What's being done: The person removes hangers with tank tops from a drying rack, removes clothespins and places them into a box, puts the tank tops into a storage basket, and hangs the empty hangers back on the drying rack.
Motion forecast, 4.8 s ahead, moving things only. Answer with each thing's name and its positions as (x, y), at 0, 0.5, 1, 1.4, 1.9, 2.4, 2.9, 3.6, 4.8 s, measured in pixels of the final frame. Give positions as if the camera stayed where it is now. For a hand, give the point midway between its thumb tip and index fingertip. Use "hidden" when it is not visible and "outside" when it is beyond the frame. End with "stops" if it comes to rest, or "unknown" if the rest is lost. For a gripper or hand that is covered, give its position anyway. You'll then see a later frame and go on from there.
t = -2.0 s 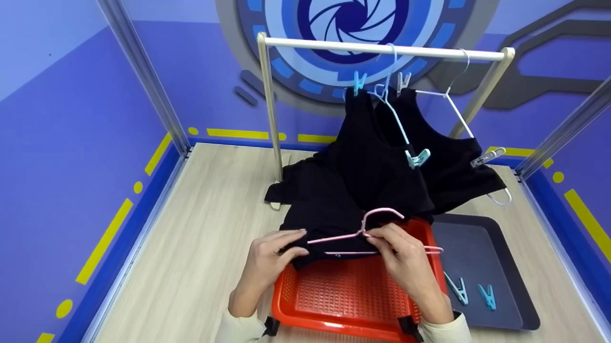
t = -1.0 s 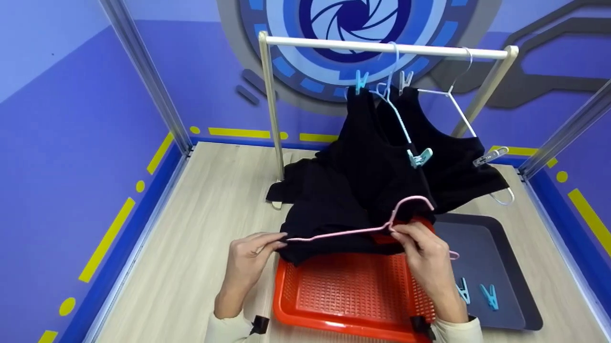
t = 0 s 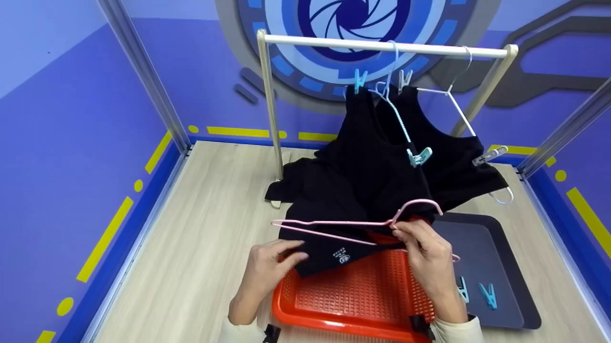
pink hanger: (384, 232) (378, 236) (368, 242) (367, 242) (360, 239) (340, 237) (311, 234) (286, 226) (287, 195)
left hand: (310, 253) (302, 235) (311, 245) (308, 246) (302, 244) (286, 244) (257, 246) (233, 250) (269, 251)
right hand: (398, 234) (390, 236) (380, 240) (378, 241) (400, 244) (418, 242) (424, 240) (413, 245) (350, 240)

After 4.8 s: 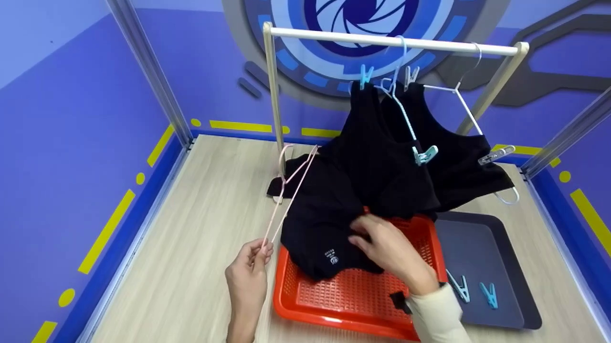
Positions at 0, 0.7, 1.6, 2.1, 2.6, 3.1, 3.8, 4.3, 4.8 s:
black tank top with white logo: (320, 224) (316, 222) (322, 181) (323, 219) (320, 229) (327, 235) (328, 232) (331, 225) (328, 258)
right hand: (353, 237) (313, 208) (351, 155) (340, 225) (328, 250) (328, 208) (332, 193) (345, 197) (335, 254)

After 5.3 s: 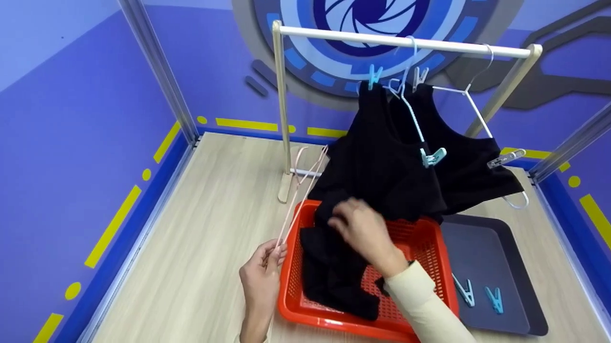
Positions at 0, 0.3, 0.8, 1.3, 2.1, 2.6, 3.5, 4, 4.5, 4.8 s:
pink hanger: (303, 191) (304, 191) (304, 191) (306, 191) (305, 190) (306, 190) (303, 142) (300, 100) (301, 84) (302, 91)
black tank top with white logo: (333, 261) (337, 261) (334, 269) (337, 274) (351, 265) stops
left hand: (285, 246) (285, 246) (286, 247) (288, 247) (287, 246) (287, 245) (282, 200) (282, 162) (287, 143) (287, 145)
right hand: (334, 223) (341, 209) (340, 236) (340, 250) (444, 249) stops

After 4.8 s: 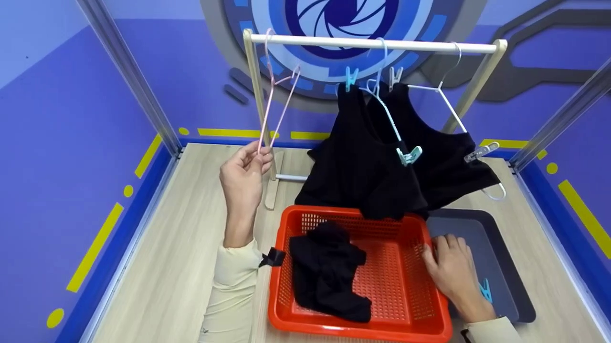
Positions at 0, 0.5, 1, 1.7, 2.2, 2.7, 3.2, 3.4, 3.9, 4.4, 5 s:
light blue hanger: (381, 110) (381, 110) (381, 110) (381, 110) (381, 110) (377, 110) (365, 106) (364, 105) (359, 104) (336, 101) (330, 102)
black tank top: (360, 162) (360, 162) (360, 162) (360, 162) (360, 162) (354, 158) (357, 167) (358, 168) (354, 166) (338, 164) (330, 165)
blue clothespin: (350, 79) (350, 79) (350, 79) (350, 79) (350, 79) (357, 78) (372, 75) (375, 76) (376, 72) (364, 71) (359, 73)
pale teal clothespin with hook: (410, 156) (410, 156) (410, 156) (410, 156) (410, 156) (385, 158) (344, 153) (337, 151) (322, 143) (293, 132) (284, 133)
left hand: (267, 152) (264, 153) (283, 155) (374, 170) (413, 175) (390, 180) (349, 175) (345, 170) (332, 161) (304, 153) (293, 153)

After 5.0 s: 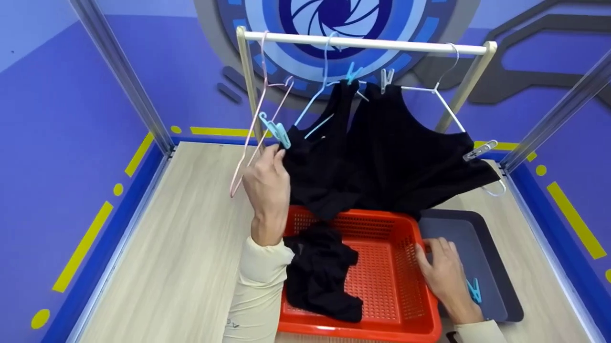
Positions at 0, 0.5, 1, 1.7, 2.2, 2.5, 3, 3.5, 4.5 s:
light blue hanger: (323, 101) (305, 98) (289, 97) (280, 108) (282, 98) (291, 113) (308, 157) (338, 202) (356, 227)
black tank top: (323, 164) (309, 160) (296, 159) (290, 167) (289, 162) (289, 176) (301, 192) (317, 199) (326, 208)
blue clothespin: (352, 73) (341, 69) (326, 67) (321, 75) (325, 62) (340, 75) (372, 128) (400, 188) (415, 223)
pale teal clothespin with hook: (277, 131) (256, 121) (236, 121) (222, 142) (221, 129) (222, 146) (232, 179) (258, 205) (277, 222)
left hand: (285, 151) (266, 142) (245, 142) (235, 161) (233, 151) (234, 167) (241, 199) (261, 223) (276, 240)
right hand: (421, 248) (421, 249) (420, 249) (421, 249) (421, 249) (420, 250) (420, 249) (421, 249) (444, 236)

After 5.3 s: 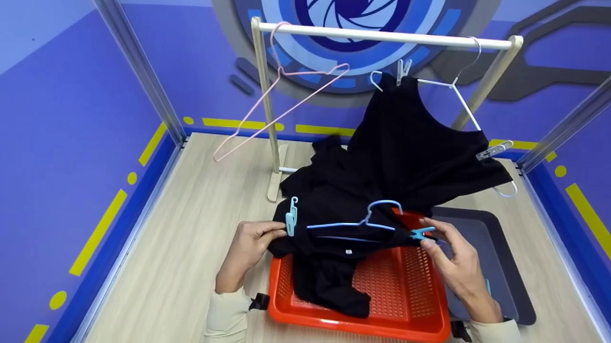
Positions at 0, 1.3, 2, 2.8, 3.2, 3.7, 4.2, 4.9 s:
blue clothespin: (422, 233) (426, 235) (461, 227) hidden hidden hidden hidden (444, 254)
right hand: (426, 234) (431, 241) (461, 229) (454, 241) (450, 251) (451, 251) (450, 251) (452, 229)

